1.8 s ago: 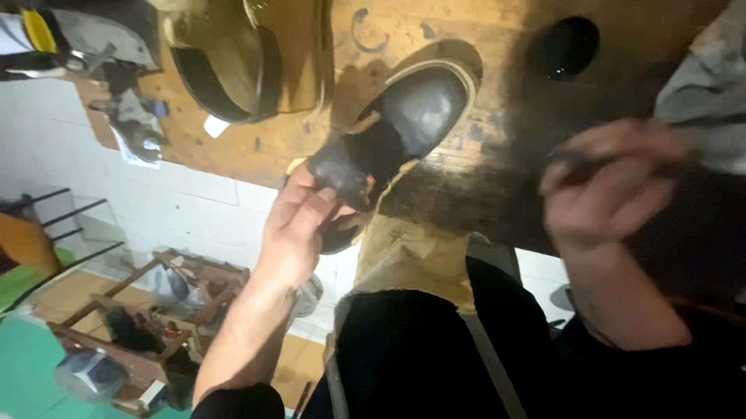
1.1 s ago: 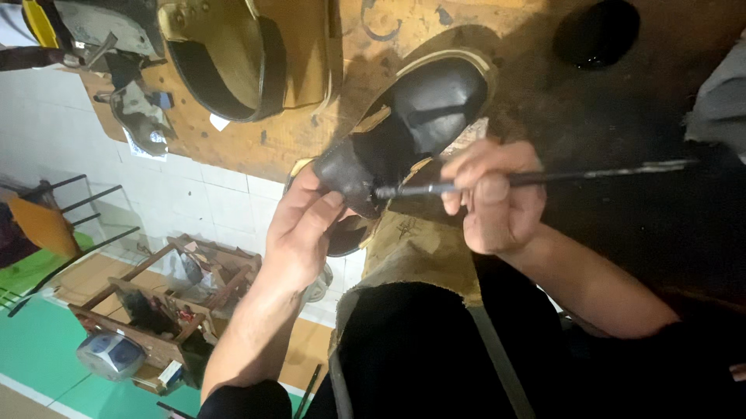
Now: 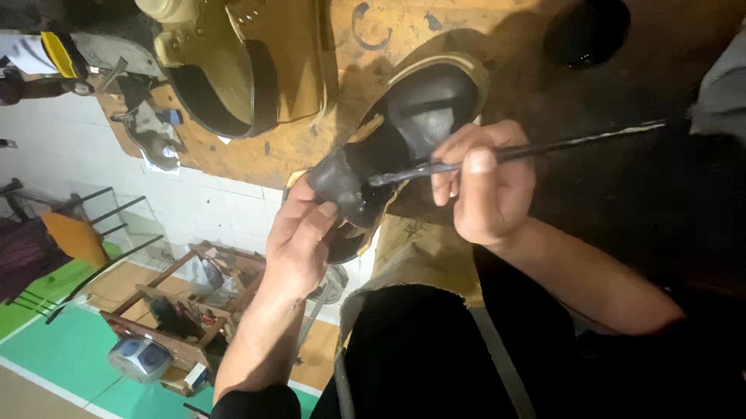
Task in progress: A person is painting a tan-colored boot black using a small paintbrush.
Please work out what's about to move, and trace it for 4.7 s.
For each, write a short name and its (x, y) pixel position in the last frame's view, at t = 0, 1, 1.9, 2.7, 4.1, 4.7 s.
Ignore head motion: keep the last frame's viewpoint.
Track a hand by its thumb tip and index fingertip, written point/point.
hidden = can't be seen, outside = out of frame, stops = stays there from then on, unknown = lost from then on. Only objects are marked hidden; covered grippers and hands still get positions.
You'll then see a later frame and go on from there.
tan boot partly painted black: (387, 157) (376, 158) (378, 158) (377, 159) (403, 163) (366, 170)
long black paintbrush: (515, 152) (490, 178) (500, 187) (480, 129) (569, 148) (485, 149)
left hand: (331, 209)/(347, 182) (325, 206)/(343, 179) (330, 210)/(346, 177) (324, 213)/(342, 184) (340, 234)/(352, 217) (296, 187)/(275, 187)
right hand: (477, 151)/(445, 163) (396, 170)/(390, 181) (407, 181)/(401, 205) (420, 134)/(397, 148) (518, 142)/(481, 148) (436, 148)/(416, 158)

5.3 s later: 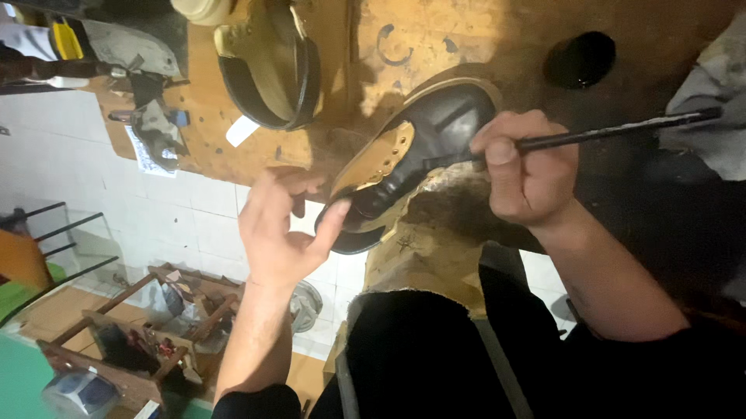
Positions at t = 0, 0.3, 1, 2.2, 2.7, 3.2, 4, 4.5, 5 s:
tan boot partly painted black: (396, 163) (396, 160) (390, 154) (411, 218) (384, 215) (328, 156) (392, 96) (476, 112) (478, 96)
long black paintbrush: (565, 140) (612, 150) (722, 263) outside outside (710, 72) (734, 133) outside (649, 383)
left hand: (342, 201)/(317, 186) (290, 221)/(292, 204) (385, 213)/(344, 161) (309, 260)/(299, 192) (276, 222)/(257, 174) (196, 200)/(185, 103) (207, 118)/outside (328, 109)/outside (329, 63)/outside
right hand: (474, 142)/(462, 154) (571, 140)/(551, 142) (686, 258)/(654, 247) (741, 301)/(725, 274) (741, 199)/(705, 203) (646, 60)/(642, 68) (706, 105)/(695, 100) (736, 401)/(693, 314) (578, 323)/(577, 290)

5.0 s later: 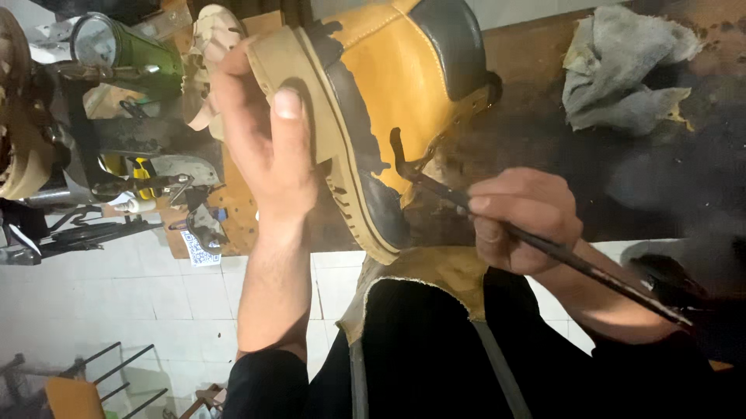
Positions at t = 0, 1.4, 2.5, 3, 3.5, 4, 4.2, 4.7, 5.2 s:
tan boot partly painted black: (379, 111) (385, 110) (407, 123) (404, 128) (392, 135) (387, 136) (379, 129) (376, 130) (374, 125)
long black paintbrush: (542, 244) (533, 246) (539, 278) (565, 271) (561, 287) (544, 302) (552, 292) (542, 286) (536, 292)
left hand: (283, 97)/(254, 40) (304, 96)/(276, 49) (322, 101)/(307, 61) (304, 107)/(294, 63) (285, 116)/(277, 67) (280, 121)/(274, 76) (267, 115)/(241, 78) (254, 120)/(257, 74) (249, 103)/(233, 63)
right hand: (481, 219)/(480, 203) (476, 215)/(479, 193) (491, 247)/(485, 231) (515, 224)/(502, 227) (506, 238)/(498, 244) (484, 271)/(475, 256) (510, 266)/(482, 243) (495, 267)/(478, 240) (482, 270)/(465, 252)

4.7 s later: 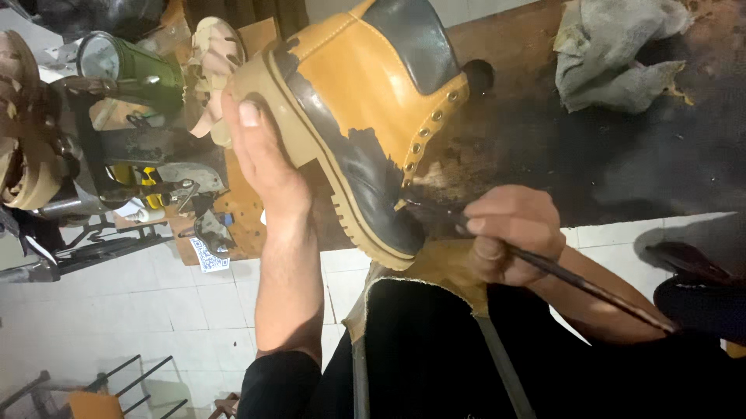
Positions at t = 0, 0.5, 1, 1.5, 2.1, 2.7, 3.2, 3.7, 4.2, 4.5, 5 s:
tan boot partly painted black: (364, 120) (363, 116) (358, 117) (363, 116) (345, 124) (293, 146) (299, 129) (300, 122) (309, 122) (308, 129) (306, 139)
long black paintbrush: (536, 263) (531, 269) (539, 266) (545, 273) (632, 215) (536, 66) (558, 65) (575, 101) (496, 233) (505, 252) (507, 245)
left hand: (243, 115)/(246, 73) (237, 99)/(224, 65) (240, 103)/(243, 61) (246, 106)/(258, 57) (232, 134)/(263, 142) (211, 193)/(208, 142) (227, 169)/(214, 125) (210, 156)/(208, 114) (205, 162)/(196, 105) (199, 176)/(172, 114) (204, 168)/(194, 108)
right hand: (488, 247)/(471, 222) (476, 251)/(459, 235) (487, 250)/(475, 232) (499, 265)/(467, 237) (585, 192)/(581, 181) (497, 69)/(500, 72) (521, 63)/(517, 88) (548, 91)/(546, 90) (432, 199)/(434, 184) (425, 212)/(421, 192) (438, 217)/(432, 191)

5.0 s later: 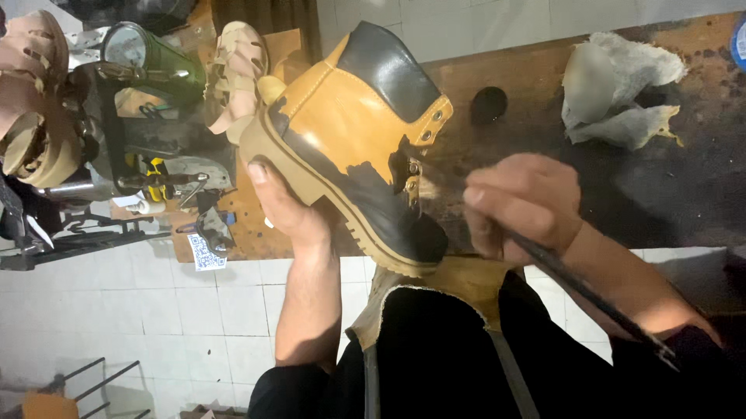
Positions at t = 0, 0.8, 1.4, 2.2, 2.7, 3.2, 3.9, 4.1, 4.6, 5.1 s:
tan boot partly painted black: (350, 142) (352, 155) (357, 159) (356, 159) (355, 158) (352, 155) (353, 152) (356, 153) (357, 156) (358, 163)
long black paintbrush: (542, 256) (556, 282) (574, 276) (546, 310) (543, 318) (552, 293) (567, 300) (563, 301) (574, 261) (574, 286)
left hand: (254, 159)/(247, 102) (262, 156)/(279, 115) (255, 153)/(281, 114) (259, 157)/(276, 115) (254, 156)/(274, 115) (255, 159)/(280, 114) (253, 150)/(275, 112) (265, 150)/(284, 106) (265, 158)/(269, 114) (258, 155)/(267, 115)
right hand: (472, 226)/(474, 200) (481, 250)/(471, 234) (500, 250)/(485, 231) (473, 273)/(468, 251) (479, 303)/(453, 268) (479, 268)/(471, 243) (481, 264)/(476, 251) (479, 269)/(473, 258) (496, 222)/(489, 202) (492, 248)/(491, 237)

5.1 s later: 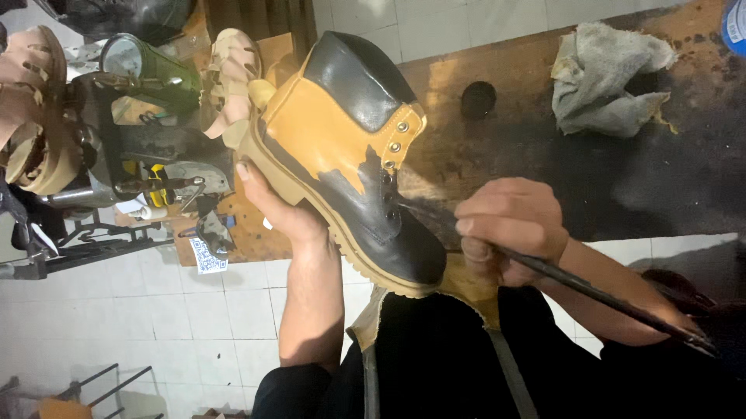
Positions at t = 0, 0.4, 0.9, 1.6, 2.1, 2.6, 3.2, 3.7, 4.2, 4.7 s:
tan boot partly painted black: (340, 159) (341, 163) (339, 164) (320, 158) (318, 152) (321, 143) (331, 153) (323, 158) (321, 159) (326, 164)
long black paintbrush: (550, 271) (546, 269) (544, 261) (619, 128) (532, 86) (581, 100) (528, 239) (504, 243) (509, 231) (517, 236)
left hand: (240, 154)/(250, 116) (245, 156)/(252, 115) (248, 164)/(260, 124) (242, 191)/(233, 158) (243, 191)/(242, 156) (232, 188)/(235, 145) (239, 180)/(254, 137) (231, 194)/(241, 142) (229, 196)/(241, 143) (234, 195)/(249, 139)
right hand: (470, 238)/(468, 226) (468, 241)/(460, 215) (461, 223)/(455, 213) (567, 119)/(565, 119) (500, 89)/(501, 91) (547, 92)/(539, 104) (468, 194)/(471, 185) (447, 193)/(453, 186) (451, 198)/(458, 179) (462, 199)/(476, 189)

